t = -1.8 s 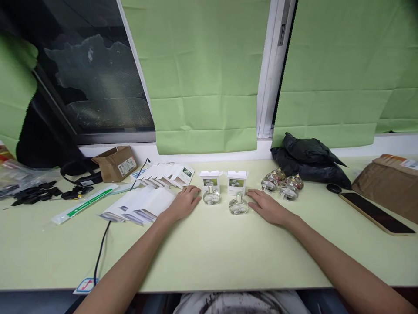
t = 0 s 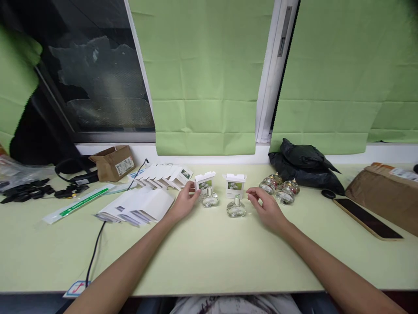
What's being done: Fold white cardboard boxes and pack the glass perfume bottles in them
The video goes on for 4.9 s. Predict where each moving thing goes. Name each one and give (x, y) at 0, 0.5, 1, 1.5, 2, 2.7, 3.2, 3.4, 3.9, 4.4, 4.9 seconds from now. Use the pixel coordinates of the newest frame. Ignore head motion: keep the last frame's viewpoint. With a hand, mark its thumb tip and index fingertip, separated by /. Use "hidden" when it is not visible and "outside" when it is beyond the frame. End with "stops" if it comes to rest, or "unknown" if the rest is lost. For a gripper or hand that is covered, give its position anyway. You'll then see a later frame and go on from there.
white cardboard perfume box with green picture: (206, 184) (205, 184) (201, 185) (202, 186) (203, 186) (203, 186) (203, 188) (206, 191) (214, 192) (211, 189) (213, 199)
round glass perfume bottle with silver cap: (210, 200) (210, 200) (210, 200) (213, 201) (213, 201) (211, 202) (218, 181) (224, 166) (217, 173) (214, 177) (212, 183)
left hand: (201, 190)/(198, 188) (200, 190)/(198, 187) (197, 189)/(196, 186) (197, 190)/(197, 187) (198, 191)/(198, 187) (202, 192)/(199, 189) (198, 188)/(200, 182) (199, 188)/(203, 184) (203, 195)/(204, 185) (203, 194)/(202, 186) (212, 199)/(210, 193)
right hand: (251, 196)/(247, 194) (213, 191)/(214, 188) (206, 190)/(210, 189) (213, 194)/(211, 193) (212, 195)/(212, 193) (214, 200)/(210, 195) (220, 181)/(220, 176) (227, 163)/(228, 160) (223, 173)/(220, 167) (220, 179)/(218, 173) (216, 187)/(214, 182)

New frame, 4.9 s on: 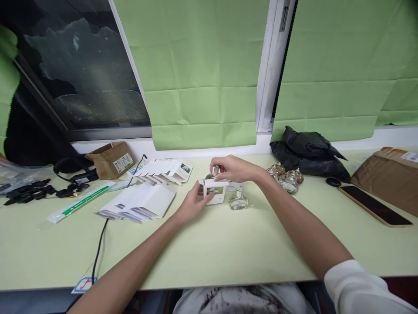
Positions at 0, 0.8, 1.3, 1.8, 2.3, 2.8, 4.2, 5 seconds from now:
white cardboard perfume box with green picture: (214, 192) (212, 193) (211, 190) (207, 181) (207, 182) (209, 188) (223, 200) (224, 199)
left hand: (213, 192)/(211, 186) (213, 192)/(211, 189) (212, 190)/(210, 187) (207, 180)/(204, 176) (206, 184)/(201, 179) (208, 191)/(204, 184) (222, 203)/(221, 194) (217, 197)/(207, 189)
right hand: (216, 180)/(214, 175) (214, 176)/(210, 177) (219, 171)/(218, 174) (248, 185)/(243, 186) (245, 189)/(240, 188) (237, 198)/(236, 186) (233, 204)/(228, 190) (233, 201)/(228, 189)

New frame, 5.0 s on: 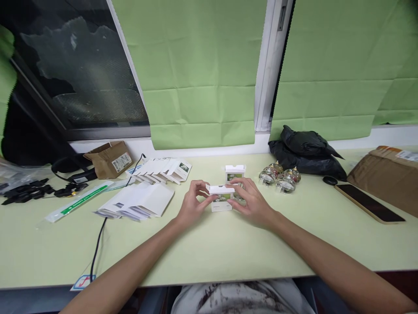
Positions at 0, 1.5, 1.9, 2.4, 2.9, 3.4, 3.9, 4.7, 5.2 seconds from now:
white cardboard perfume box with green picture: (222, 198) (221, 198) (221, 198) (222, 197) (221, 198) (221, 197) (222, 206) stops
left hand: (215, 196)/(205, 188) (214, 196)/(214, 190) (207, 190)/(210, 192) (210, 189)/(210, 179) (217, 197)/(217, 185) (221, 201)/(218, 180) (231, 230)/(229, 196) (229, 222)/(228, 196) (224, 219)/(229, 198)
right hand: (231, 200)/(226, 188) (230, 202)/(229, 189) (232, 198)/(228, 189) (234, 192)/(231, 185) (234, 196)/(225, 184) (234, 196)/(225, 185) (231, 204)/(229, 193) (231, 203)/(229, 197) (231, 200)/(229, 200)

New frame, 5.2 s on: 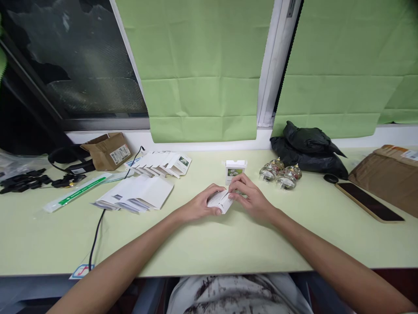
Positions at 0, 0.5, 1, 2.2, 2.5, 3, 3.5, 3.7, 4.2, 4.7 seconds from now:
white cardboard perfume box with green picture: (220, 201) (220, 202) (219, 202) (220, 204) (220, 204) (221, 204) (222, 202) (222, 202) (220, 194) (217, 191)
left hand: (224, 214)/(229, 193) (223, 213)/(229, 193) (222, 213)/(228, 193) (224, 220)/(229, 194) (224, 219)/(229, 194) (224, 220)/(228, 194) (228, 218)/(227, 192) (228, 217)/(227, 190) (214, 190)/(220, 180) (206, 185)/(216, 179)
right hand: (231, 195)/(229, 195) (231, 195)/(228, 194) (231, 197)/(225, 195) (230, 199)/(229, 197) (230, 199)/(228, 198) (228, 199)/(233, 193) (229, 196)/(232, 190) (229, 195)/(233, 188) (233, 193)/(227, 181) (229, 197)/(222, 182)

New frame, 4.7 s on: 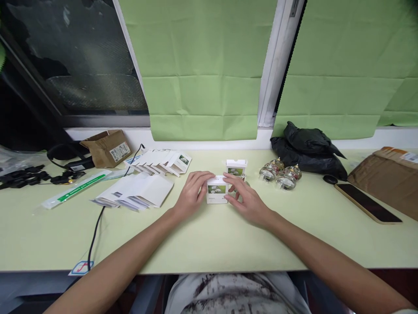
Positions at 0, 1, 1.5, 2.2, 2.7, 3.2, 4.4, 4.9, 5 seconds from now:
white cardboard perfume box with green picture: (217, 190) (204, 173) (199, 171) (202, 170) (204, 165) stops
white cardboard perfume box with green picture: (236, 169) (236, 169) (236, 169) (236, 169) (236, 169) (236, 169) (222, 183) (219, 185) (218, 185)
left hand: (206, 184)/(216, 178) (206, 178)/(200, 172) (201, 179)/(193, 173) (196, 178)/(194, 166) (199, 177)/(195, 167) (196, 173)/(189, 167) (215, 187)/(215, 176) (213, 185)/(211, 174) (212, 184)/(211, 173)
right hand: (229, 196)/(222, 181) (245, 178)/(242, 170) (254, 170)/(253, 166) (249, 172)/(251, 176) (237, 183)/(241, 178) (238, 182)/(245, 178) (234, 190)/(232, 178) (235, 190)/(234, 181) (235, 190)/(234, 182)

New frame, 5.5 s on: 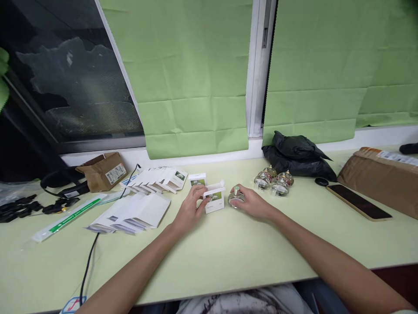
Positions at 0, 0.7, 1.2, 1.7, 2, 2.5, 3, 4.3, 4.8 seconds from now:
round glass perfume bottle with silver cap: (236, 197) (238, 198) (238, 197) (241, 180) (238, 181) (237, 194) (234, 195) (235, 197) (240, 183)
left hand: (207, 199)/(210, 192) (204, 206)/(212, 202) (202, 206)/(212, 204) (208, 206)/(216, 203) (209, 207)/(218, 204) (206, 200)/(209, 192) (206, 199)/(208, 191) (206, 199)/(208, 192) (210, 206)/(218, 202)
right hand: (232, 201)/(232, 196) (233, 201)/(240, 198) (234, 198)/(240, 196) (244, 180)/(246, 176) (243, 183)/(245, 177) (237, 191)/(240, 193) (233, 189)/(238, 186) (233, 196)/(236, 195) (242, 189)/(248, 180)

